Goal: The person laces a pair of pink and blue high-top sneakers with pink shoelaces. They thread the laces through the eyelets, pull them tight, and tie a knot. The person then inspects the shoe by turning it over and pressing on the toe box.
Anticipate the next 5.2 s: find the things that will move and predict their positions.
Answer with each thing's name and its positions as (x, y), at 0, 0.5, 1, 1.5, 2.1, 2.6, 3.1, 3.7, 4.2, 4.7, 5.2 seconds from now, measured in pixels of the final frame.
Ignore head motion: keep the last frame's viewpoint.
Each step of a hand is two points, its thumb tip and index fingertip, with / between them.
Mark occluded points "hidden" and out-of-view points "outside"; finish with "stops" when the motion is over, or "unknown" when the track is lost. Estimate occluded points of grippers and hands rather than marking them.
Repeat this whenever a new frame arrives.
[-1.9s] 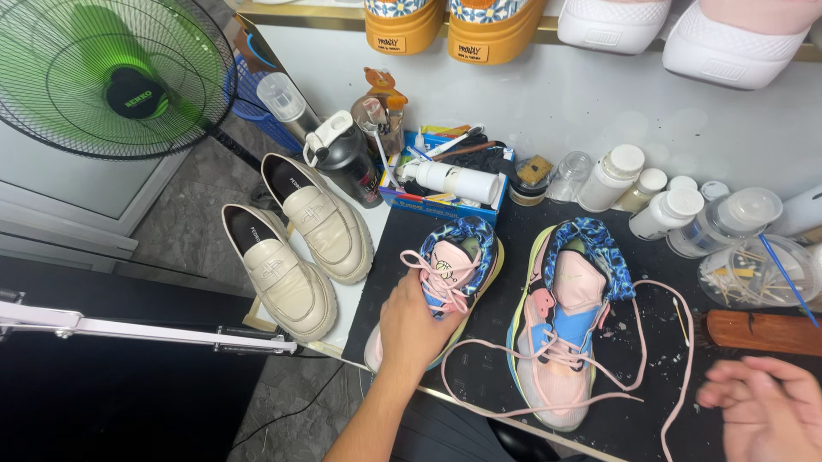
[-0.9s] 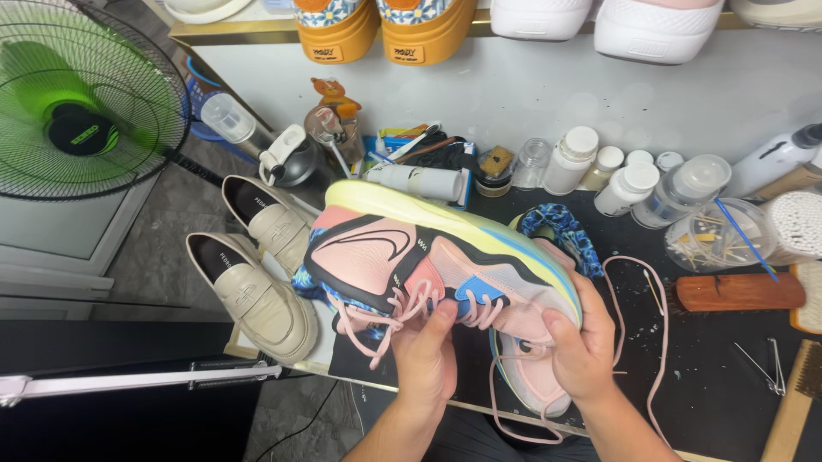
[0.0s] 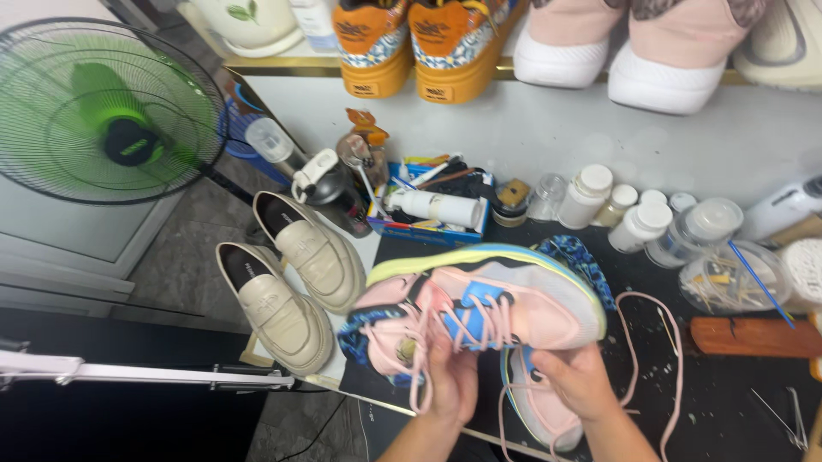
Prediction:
pink and blue high-top sneaker, fully laced: (469, 312) (594, 307) (601, 382) (591, 382) (567, 368) (559, 367) (556, 358) (523, 334) (627, 342) (640, 358) (630, 318)
left hand: (444, 341)/(444, 299) (481, 355)/(482, 333) (629, 345)/(594, 240) (609, 300)/(590, 256) (581, 282)/(565, 244) (571, 279)/(556, 241) (560, 274)/(544, 240) (485, 240)/(460, 214) (470, 257)/(476, 256) (474, 267)/(488, 270) (467, 278)/(485, 235)
right hand: (532, 353)/(541, 297) (679, 323)/(664, 276) (631, 331)/(657, 292) (628, 327)/(634, 297) (607, 317)/(611, 282) (612, 318)/(614, 297) (595, 329)/(603, 289) (625, 408)/(573, 331) (792, 387)/(729, 317) (782, 341)/(717, 325) (736, 394)/(702, 339)

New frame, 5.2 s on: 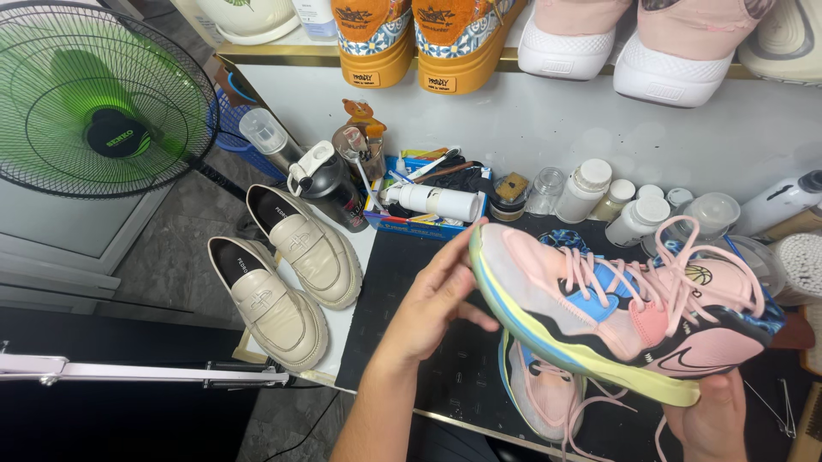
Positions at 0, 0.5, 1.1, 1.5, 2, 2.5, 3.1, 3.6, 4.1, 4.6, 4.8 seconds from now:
pink and blue high-top sneaker, fully laced: (623, 311) (781, 259) outside (608, 295) (678, 291) (676, 292) (680, 294) (643, 298) (616, 326) (622, 346) (632, 363)
left hand: (462, 270)/(480, 226) (501, 306)/(508, 280) (483, 306)/(490, 293) (513, 347)/(507, 230) (542, 287)/(552, 248) (534, 288)/(545, 246) (536, 306)/(550, 254) (492, 291)/(508, 248) (449, 279)/(467, 237) (437, 251)/(470, 252) (452, 284)/(479, 266)
right hand: (722, 384)/(690, 330) (807, 294)/(725, 256) outside/(682, 241) (699, 383)/(686, 336) (724, 408)/(770, 305) (723, 405)/(784, 317) (741, 399)/(787, 315) (734, 361)/(728, 290) (746, 330)/(722, 288) (755, 373)/(754, 325) (770, 386)/(745, 330)

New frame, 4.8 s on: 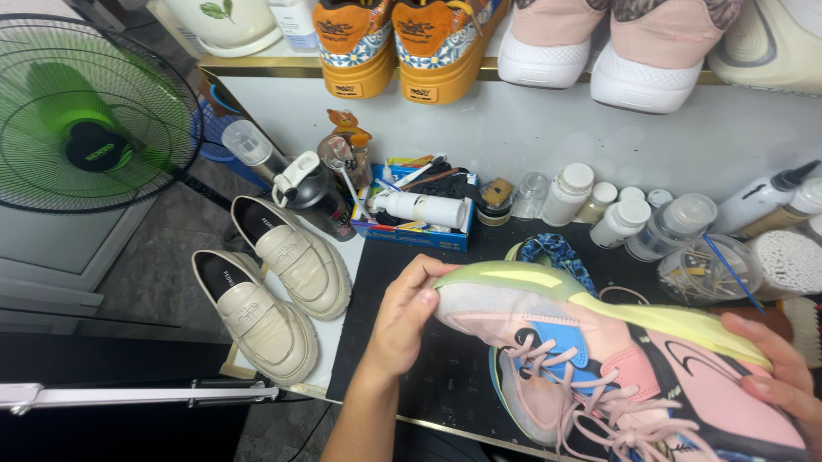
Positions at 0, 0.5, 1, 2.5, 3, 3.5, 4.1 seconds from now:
pink and blue high-top sneaker, fully laced: (616, 359) (661, 352) (711, 311) (450, 305) (306, 279) (284, 275) (148, 227)
left hand: (436, 290)/(462, 270) (513, 315)/(503, 280) (608, 398)/(588, 330) (437, 376)/(436, 319) (319, 337)/(332, 297) (295, 327)/(315, 290) (165, 364)/(204, 300)
right hand: (750, 376)/(724, 322) (726, 404)/(743, 341) (635, 378)/(621, 333) (475, 373)/(502, 282) (570, 362)/(559, 318) (649, 342)/(647, 323) (597, 361)/(597, 344)

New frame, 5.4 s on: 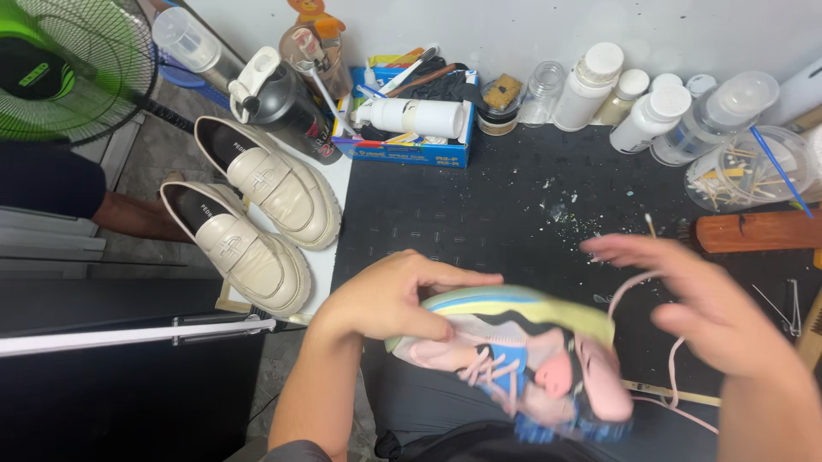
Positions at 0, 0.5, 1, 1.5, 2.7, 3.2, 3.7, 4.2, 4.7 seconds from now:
pink and blue high-top sneaker, partly laced: (520, 359) (513, 341) (510, 337) (512, 340) (545, 371) (532, 377) (522, 363) stops
left hand: (442, 338)/(494, 283) (493, 274)/(482, 227) (488, 253)/(474, 226) (514, 259)/(498, 238) (532, 299)/(534, 288) (498, 286)/(519, 309) (496, 276)/(505, 286) (495, 269)/(494, 302) (494, 274)/(496, 310)
right hand: (659, 318)/(614, 247) (556, 312)/(542, 284) (562, 292)/(554, 278) (566, 288)/(553, 273) (563, 264)/(557, 270) (537, 273)/(542, 286) (544, 280)/(531, 269) (553, 259)/(558, 277) (551, 262)/(555, 284)

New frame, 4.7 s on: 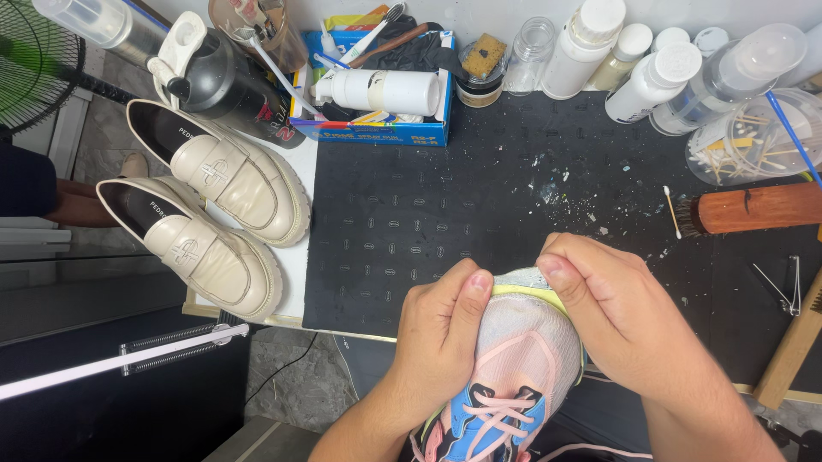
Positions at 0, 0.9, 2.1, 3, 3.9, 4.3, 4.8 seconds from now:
pink and blue high-top sneaker, partly laced: (511, 379) (537, 378) (538, 370) (537, 361) (541, 349) (542, 348) (544, 326)
left hand: (483, 274)/(486, 310) (534, 294)/(531, 261) (524, 282)/(521, 274) (507, 302)/(514, 268) (502, 287)/(517, 266) (504, 286)/(521, 265) (519, 282)/(513, 258)
right hand: (548, 260)/(551, 282) (577, 273)/(543, 269) (575, 262)/(547, 275) (595, 246)/(560, 250) (604, 251)/(584, 225) (607, 249)/(587, 229) (622, 242)/(619, 220)

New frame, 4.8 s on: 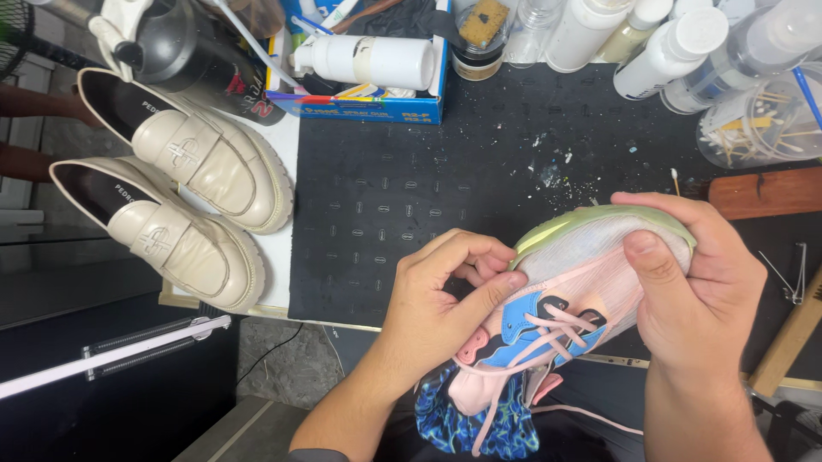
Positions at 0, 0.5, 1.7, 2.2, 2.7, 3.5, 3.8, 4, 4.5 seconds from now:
pink and blue high-top sneaker, partly laced: (546, 327) (541, 326) (530, 364) stops
left hand: (521, 280)/(515, 253) (510, 264)/(515, 256) (546, 255)/(538, 251) (533, 238)/(534, 251) (533, 242)/(532, 255) stops
right hand: (636, 237)/(632, 212) (650, 233)/(637, 211) (544, 294)/(548, 261) (569, 262)/(557, 269) stops

